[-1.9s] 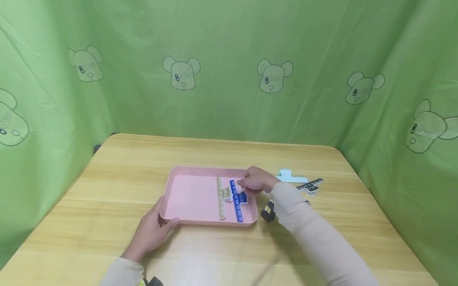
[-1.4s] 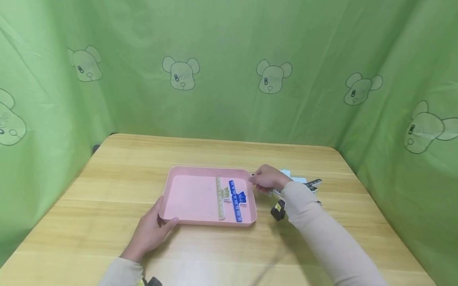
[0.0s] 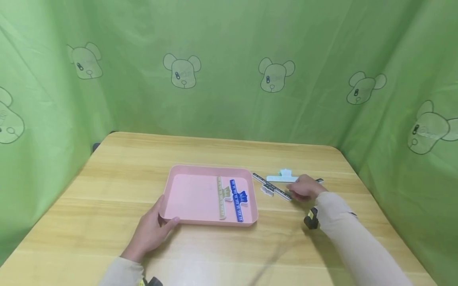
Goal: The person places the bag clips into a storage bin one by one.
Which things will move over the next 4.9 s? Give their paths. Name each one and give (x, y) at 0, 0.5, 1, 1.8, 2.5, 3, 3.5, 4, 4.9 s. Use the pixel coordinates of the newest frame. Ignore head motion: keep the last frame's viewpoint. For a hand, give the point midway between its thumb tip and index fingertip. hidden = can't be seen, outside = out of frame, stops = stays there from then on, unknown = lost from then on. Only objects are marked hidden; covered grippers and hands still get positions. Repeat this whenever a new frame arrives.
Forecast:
black and white patterned bag clip: (318, 181) (318, 181) (308, 188) (309, 188) (309, 191) (310, 191) (307, 190) (304, 188) (300, 187)
right hand: (299, 191) (313, 193) (322, 195) (323, 197) (326, 192) (326, 191) (323, 189) (319, 186) (313, 183)

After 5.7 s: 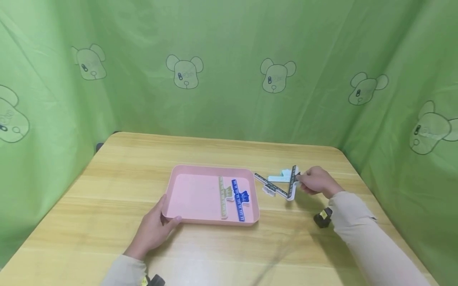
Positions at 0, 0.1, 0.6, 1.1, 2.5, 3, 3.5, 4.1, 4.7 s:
black and white patterned bag clip: (294, 182) (293, 181) (289, 180) (286, 180) (275, 178) (270, 177) (266, 177) (261, 178) (257, 178)
right hand: (308, 181) (307, 181) (304, 179) (301, 178) (291, 177) (286, 176) (281, 176) (278, 175) (274, 176)

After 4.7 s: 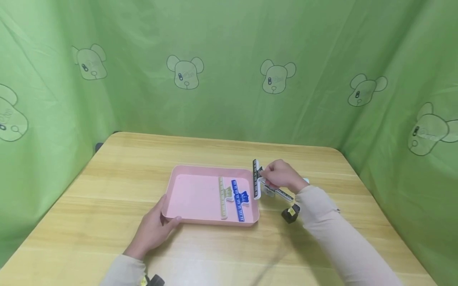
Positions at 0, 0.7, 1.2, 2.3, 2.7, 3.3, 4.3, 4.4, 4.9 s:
black and white patterned bag clip: (257, 178) (252, 180) (250, 180) (243, 182) (239, 183) (233, 185) (226, 187) stops
right hand: (274, 176) (269, 178) (267, 178) (259, 179) (255, 180) (249, 182) (242, 183) stops

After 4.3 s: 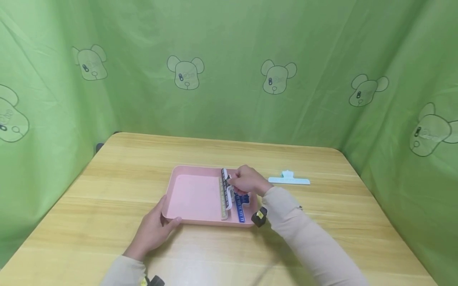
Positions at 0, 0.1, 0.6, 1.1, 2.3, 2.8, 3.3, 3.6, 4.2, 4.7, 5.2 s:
black and white patterned bag clip: (226, 188) (225, 187) (224, 188) (222, 190) (217, 194) stops
right hand: (243, 184) (242, 184) (240, 184) (236, 185) (231, 190) (231, 192) (232, 192) (235, 191) (249, 186) (259, 183) (271, 184)

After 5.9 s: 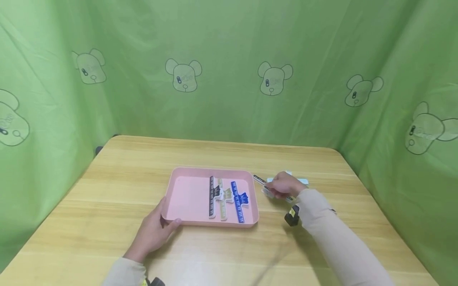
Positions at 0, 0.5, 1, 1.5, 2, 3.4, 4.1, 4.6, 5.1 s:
black and white patterned bag clip: (269, 189) (269, 189) (269, 187) (271, 189) (274, 192) (278, 196) (276, 193) (274, 191) (271, 191)
right hand: (278, 188) (279, 191) (281, 191) (287, 196) (291, 198) (294, 193) (291, 189) (288, 187) (286, 186)

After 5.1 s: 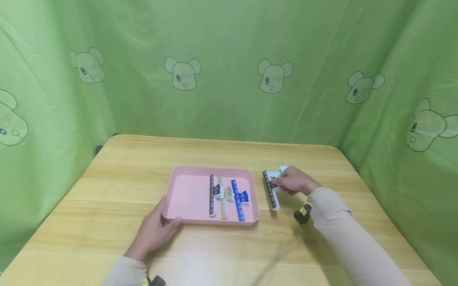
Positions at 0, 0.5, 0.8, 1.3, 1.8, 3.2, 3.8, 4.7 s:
black and white patterned bag clip: (271, 189) (268, 188) (266, 187) (262, 186) (257, 186) (241, 184) (233, 185) (224, 186)
right hand: (287, 184) (284, 182) (282, 181) (278, 180) (272, 180) (255, 179) (249, 180) (239, 180)

